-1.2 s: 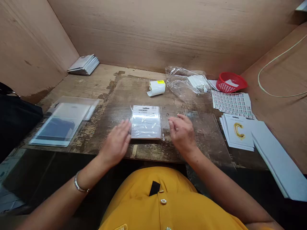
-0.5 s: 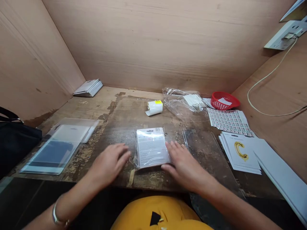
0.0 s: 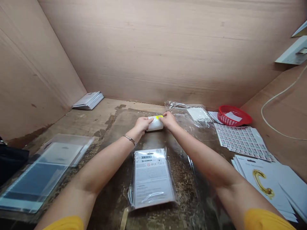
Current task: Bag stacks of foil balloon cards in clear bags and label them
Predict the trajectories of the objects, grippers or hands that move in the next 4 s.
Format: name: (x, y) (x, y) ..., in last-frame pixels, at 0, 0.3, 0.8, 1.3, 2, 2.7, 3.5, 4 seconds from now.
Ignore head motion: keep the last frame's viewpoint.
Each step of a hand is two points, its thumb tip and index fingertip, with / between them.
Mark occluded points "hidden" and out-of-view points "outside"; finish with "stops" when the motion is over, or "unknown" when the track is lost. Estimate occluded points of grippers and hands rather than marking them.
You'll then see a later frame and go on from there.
roll of yellow labels on white backing: (155, 123) (155, 128) (156, 130) (156, 130) (154, 128) stops
yellow barcode sticker: hidden hidden (158, 123) (160, 123) (179, 136) (155, 179) (154, 180) (152, 180)
left hand: (154, 117)/(154, 119) (158, 122)/(158, 121) stops
right hand: (159, 118)/(161, 115) (158, 126)/(159, 120) (158, 125)/(158, 123) (159, 125)/(159, 120) (181, 139)/(181, 139) (154, 177)/(161, 180) (156, 177)/(157, 183) (156, 177)/(157, 178)

